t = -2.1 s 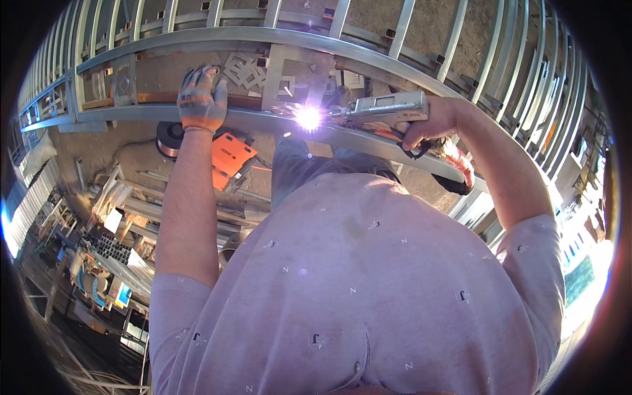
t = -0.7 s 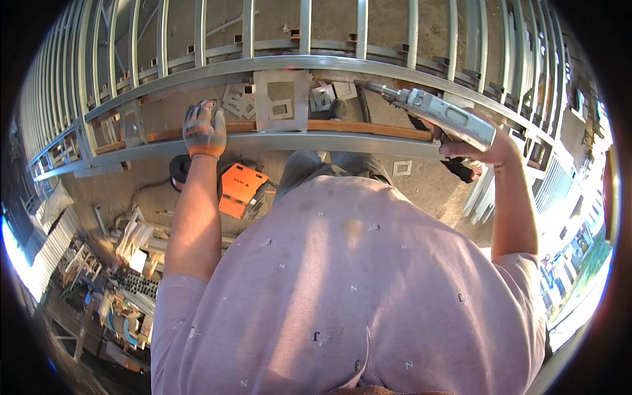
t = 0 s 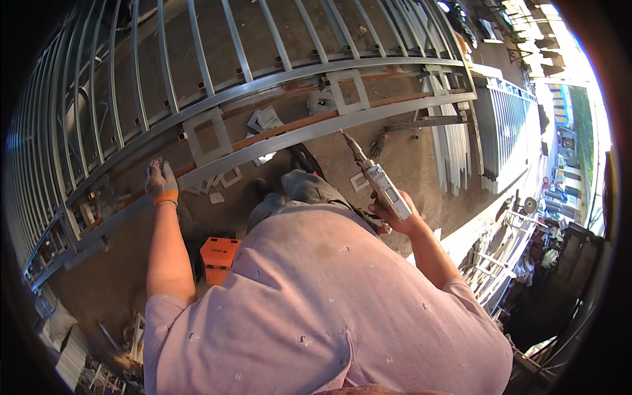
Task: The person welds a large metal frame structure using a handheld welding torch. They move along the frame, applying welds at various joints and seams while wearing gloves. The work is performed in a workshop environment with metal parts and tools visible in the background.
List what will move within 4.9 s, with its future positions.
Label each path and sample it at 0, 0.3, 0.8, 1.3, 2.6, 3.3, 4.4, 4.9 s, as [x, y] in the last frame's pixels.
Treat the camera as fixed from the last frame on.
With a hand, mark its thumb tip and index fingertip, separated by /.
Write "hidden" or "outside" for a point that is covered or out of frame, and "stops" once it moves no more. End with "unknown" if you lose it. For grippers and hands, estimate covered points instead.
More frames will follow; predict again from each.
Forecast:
silver handheld welding torch: [383, 188] [389, 192] [370, 169] [322, 147] [204, 146] [230, 174] [188, 206] [148, 229]
left hand: [164, 163]/[158, 159] [184, 188]/[168, 178] [251, 276]/[245, 271] [242, 270]/[242, 270] [155, 280]/[152, 281] [95, 237]/[86, 249] [99, 240]/[90, 252] [103, 248]/[92, 250]
right hand: [371, 209]/[374, 202] [376, 211]/[379, 202] [365, 189]/[365, 180] [319, 173]/[322, 164] [203, 173]/[207, 167] [225, 203]/[227, 187] [181, 226]/[185, 215] [144, 245]/[149, 236]

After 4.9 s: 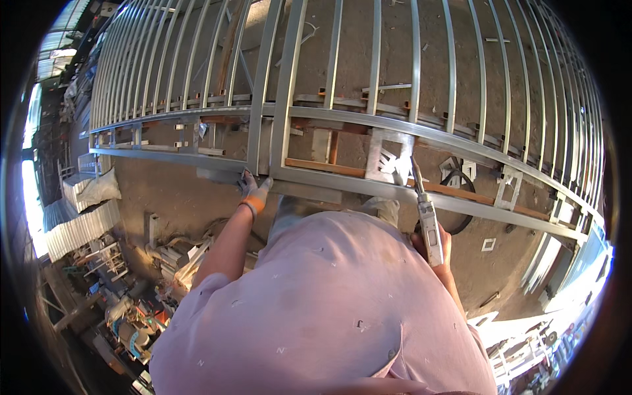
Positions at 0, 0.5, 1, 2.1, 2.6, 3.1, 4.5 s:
silver handheld welding torch: [429, 226] [339, 203] [319, 174] [315, 164] [314, 164] [313, 166] [311, 172]
left hand: [273, 180]/[244, 169] [226, 153]/[221, 137] [222, 162]/[217, 141] [215, 163]/[215, 146] stops
right hand: [411, 237]/[420, 231] [316, 213]/[322, 214] [298, 179]/[304, 182] [291, 167]/[301, 166] [288, 167]/[299, 167] [287, 168]/[299, 163] [286, 177]/[298, 164]

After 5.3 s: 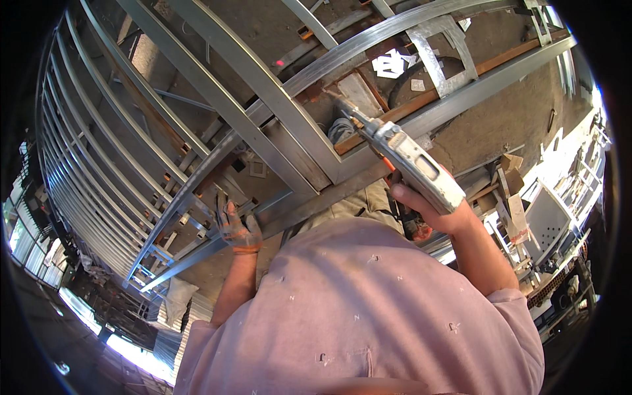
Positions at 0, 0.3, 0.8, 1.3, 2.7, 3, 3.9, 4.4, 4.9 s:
silver handheld welding torch: [415, 164] [440, 190] [395, 261] [359, 252] [339, 230] [334, 230] [337, 229] [338, 231] [339, 235]
left hand: [250, 214]/[229, 200] [249, 209]/[226, 193] [329, 193]/[343, 161] [324, 243]/[328, 223] [311, 271]/[319, 249] [303, 269]/[314, 259] [312, 268]/[317, 260] [311, 271]/[316, 263] [308, 274]/[320, 270]
right hand: [388, 191]/[396, 185] [410, 212]/[416, 199] [365, 261]/[376, 252] [335, 260]/[344, 248] [314, 242]/[322, 236] [310, 241]/[319, 236] [316, 243]/[323, 241] [316, 245]/[323, 244] [317, 247]/[324, 248]

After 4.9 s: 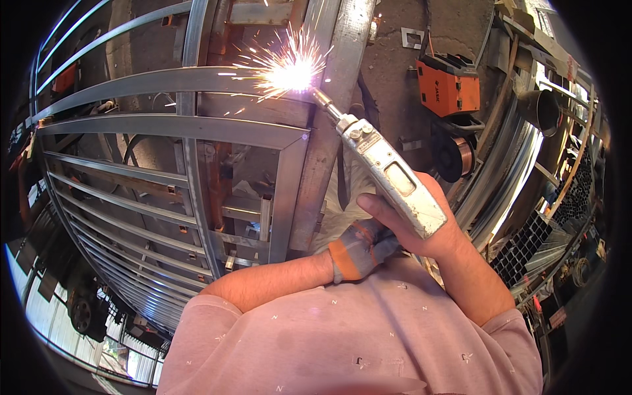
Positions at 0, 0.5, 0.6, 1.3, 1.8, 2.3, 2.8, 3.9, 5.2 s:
silver handheld welding torch: [391, 174] [393, 177] [394, 178] [394, 184] [395, 187] [395, 192] [400, 233] [333, 201] [332, 205]
left hand: [391, 250]/[404, 236] [394, 251]/[405, 238] [394, 251]/[405, 239] [394, 253]/[405, 246] [394, 254]/[404, 247] [394, 257]/[406, 250] [400, 270]/[411, 261] [369, 259]/[381, 231] [370, 267]/[381, 246]
right hand: [359, 202]/[373, 199] [361, 206]/[376, 203] [362, 207]/[377, 205] [365, 213]/[379, 210] [367, 216]/[379, 211] [369, 220]/[380, 216] [372, 245]/[382, 227] [354, 238]/[355, 197] [349, 243]/[355, 207]

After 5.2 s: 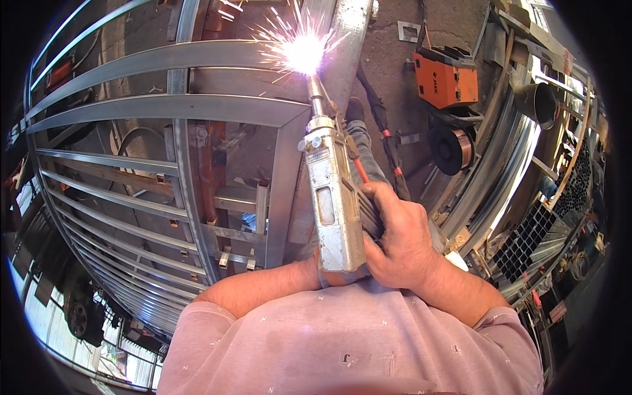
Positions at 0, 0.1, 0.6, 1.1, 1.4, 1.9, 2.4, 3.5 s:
silver handheld welding torch: [334, 193] [334, 193] [334, 195] [335, 197] [336, 198] [335, 199] [347, 209] [479, 148]
left hand: [375, 261]/[386, 238] [375, 262]/[385, 239] [372, 265]/[384, 247] [372, 265]/[385, 248] [371, 267]/[385, 254] [373, 267]/[388, 253] [375, 267]/[389, 245] [438, 244]/[430, 196]
right hand: [355, 231]/[360, 191] [355, 232]/[361, 191] [357, 235]/[362, 195] [358, 238]/[363, 199] [360, 238]/[365, 200] [360, 240]/[367, 201] [367, 243]/[371, 203] [453, 195]/[462, 158]

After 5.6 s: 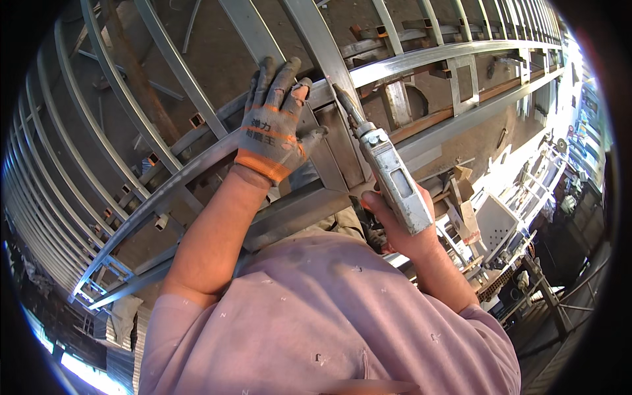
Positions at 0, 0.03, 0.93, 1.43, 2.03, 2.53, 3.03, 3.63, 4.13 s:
silver handheld welding torch: [392, 178] [392, 177] [377, 184] [375, 184] [376, 186] [376, 189] [376, 195] [378, 198] [380, 204]
right hand: [363, 198]/[375, 184] [362, 198]/[374, 184] [351, 201]/[372, 192] [350, 201]/[371, 192] [353, 202]/[371, 191] [351, 205]/[371, 198] [350, 210]/[371, 202] [351, 214]/[373, 205] [357, 221]/[371, 206]

